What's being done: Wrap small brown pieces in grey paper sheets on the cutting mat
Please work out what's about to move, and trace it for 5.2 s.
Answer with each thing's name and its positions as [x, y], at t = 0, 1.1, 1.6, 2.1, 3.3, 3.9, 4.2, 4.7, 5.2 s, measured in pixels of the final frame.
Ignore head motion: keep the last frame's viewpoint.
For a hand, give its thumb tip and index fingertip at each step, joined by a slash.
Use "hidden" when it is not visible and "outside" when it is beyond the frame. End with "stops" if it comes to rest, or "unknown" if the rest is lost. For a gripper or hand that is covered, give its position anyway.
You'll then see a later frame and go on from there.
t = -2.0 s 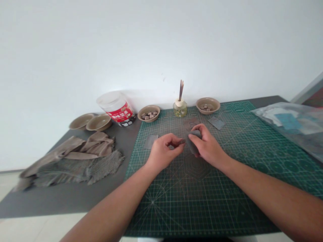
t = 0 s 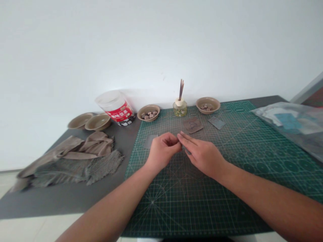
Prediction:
worn grey sandpaper sheet: [186, 147] [189, 137] [182, 140] [183, 137] [183, 140] [182, 140] [184, 138] [185, 138] [190, 139]
right hand: [189, 150]/[176, 136] [191, 141]/[183, 132] [189, 145]/[178, 135] [189, 143]/[179, 133] [188, 145]/[178, 134] [188, 146]/[176, 134] [188, 143]/[178, 132] [189, 143]/[180, 131] [187, 142]/[182, 138]

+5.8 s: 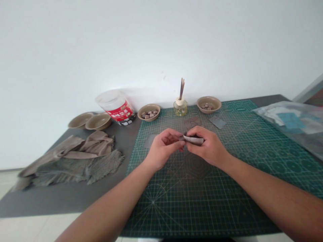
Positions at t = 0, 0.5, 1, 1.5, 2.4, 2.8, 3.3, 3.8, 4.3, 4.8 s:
left hand: [184, 144]/[181, 137] [185, 146]/[181, 139] [185, 147]/[181, 142] [185, 148]/[181, 144] [186, 149]/[182, 144] [184, 148]/[182, 140] [182, 141]/[179, 141] [183, 142]/[179, 143] [182, 141]/[179, 143] [182, 140]/[178, 140]
right hand: [187, 144]/[187, 141] [187, 144]/[185, 144] [188, 144]/[185, 144] [188, 145]/[185, 144] [188, 146]/[183, 143] [189, 142]/[187, 143] [186, 144]/[180, 138] [188, 142]/[181, 136] [188, 142]/[180, 136] [188, 139]/[188, 145]

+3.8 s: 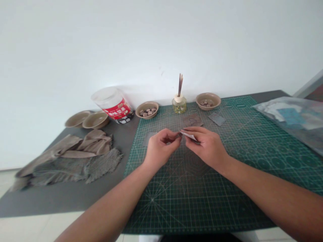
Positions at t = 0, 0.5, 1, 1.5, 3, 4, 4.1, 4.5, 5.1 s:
worn grey sandpaper sheet: [189, 135] [189, 136] [190, 132] [193, 131] [191, 133] [182, 145] [181, 149] [180, 156] [179, 152]
small brown piece: [179, 135] [179, 136] [179, 134] [181, 135] [180, 136] [165, 125] [165, 124] [166, 125] [175, 132]
left hand: [182, 140]/[178, 141] [181, 139]/[178, 140] [181, 138]/[176, 138] [182, 138]/[181, 133] [182, 140]/[177, 141] [168, 128]/[163, 124] [168, 129]/[166, 123] [169, 129]/[168, 126] [177, 137]/[175, 129]
right hand: [187, 139]/[179, 133] [186, 139]/[179, 133] [186, 136]/[187, 142] [189, 134]/[185, 134] [186, 137]/[186, 141] [180, 152]/[177, 142] [182, 151]/[179, 131] [178, 168]/[174, 152] [176, 161]/[173, 142]

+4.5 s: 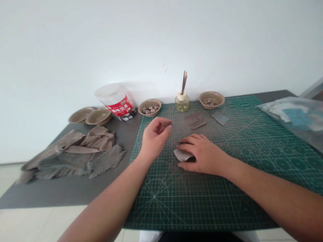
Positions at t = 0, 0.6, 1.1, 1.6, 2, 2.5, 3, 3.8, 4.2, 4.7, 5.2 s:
worn grey sandpaper sheet: [183, 155] [182, 150] [186, 151] [185, 150] [182, 149] [183, 148] [185, 147] [187, 147] [187, 146] [188, 146] [185, 147]
small brown piece: [170, 123] [178, 130] [185, 137] [189, 142] [188, 145] [188, 144] [192, 146] [196, 142] [196, 139] [195, 142] [192, 146]
left hand: [172, 127]/[171, 124] [180, 135]/[178, 127] [184, 138]/[180, 141] [182, 154]/[186, 145] [186, 156]/[185, 145] stops
right hand: [180, 166]/[176, 150] [179, 159]/[176, 140] [187, 141]/[182, 134] [190, 147]/[185, 142] [190, 150]/[187, 146] [191, 150]/[188, 146] [195, 152]/[191, 147] [198, 146]/[194, 143] [199, 143]/[195, 139] [198, 147]/[194, 143] [197, 151]/[192, 147]

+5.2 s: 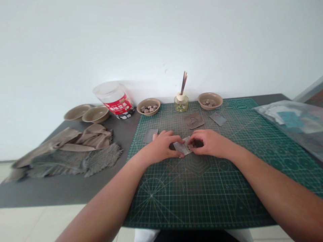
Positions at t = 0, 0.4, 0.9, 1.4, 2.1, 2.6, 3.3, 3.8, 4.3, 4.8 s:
small brown piece: [190, 146] [185, 147] [179, 154] [181, 151] [183, 152] [190, 144] [190, 140] [191, 138] [193, 139] [190, 146]
left hand: [184, 157]/[184, 145] [175, 143]/[182, 146] [175, 143]/[180, 147] [174, 143]/[179, 148] [178, 146]/[181, 147] [182, 151]/[183, 145] stops
right hand: [195, 150]/[190, 147] [188, 151]/[185, 149] [181, 159]/[179, 156] [182, 155]/[181, 152] [187, 157]/[184, 153] [193, 150]/[188, 145] [192, 142]/[189, 139] [192, 140]/[190, 137] [193, 143]/[192, 140] [192, 149]/[191, 146]

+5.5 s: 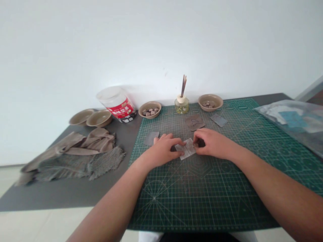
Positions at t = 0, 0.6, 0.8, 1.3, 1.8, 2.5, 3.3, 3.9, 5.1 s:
worn grey sandpaper sheet: [187, 149] [185, 150] [185, 150] [188, 147] [185, 145] [176, 132] [174, 130] [176, 128] [169, 126]
small brown piece: [195, 145] [193, 146] [192, 142] [200, 124] [201, 123] [203, 122] [202, 124] hidden [217, 110]
smooth grey sandpaper sheet: [151, 138] [151, 138] [151, 138] [151, 138] [151, 138] [154, 138] [156, 137] [143, 140] [143, 140]
left hand: [183, 154]/[185, 147] [183, 153]/[184, 147] [184, 154]/[185, 147] [188, 158]/[185, 143] [181, 151]/[189, 142] [174, 136]/[174, 129] [164, 146]/[160, 131] [179, 136]/[179, 127] [195, 131]/[196, 123]
right hand: [197, 150]/[196, 147] [193, 149]/[192, 147] [193, 146]/[192, 143] [200, 129]/[199, 123] [200, 127]/[201, 124] [202, 125]/[203, 122] [202, 127]/[202, 124] unknown

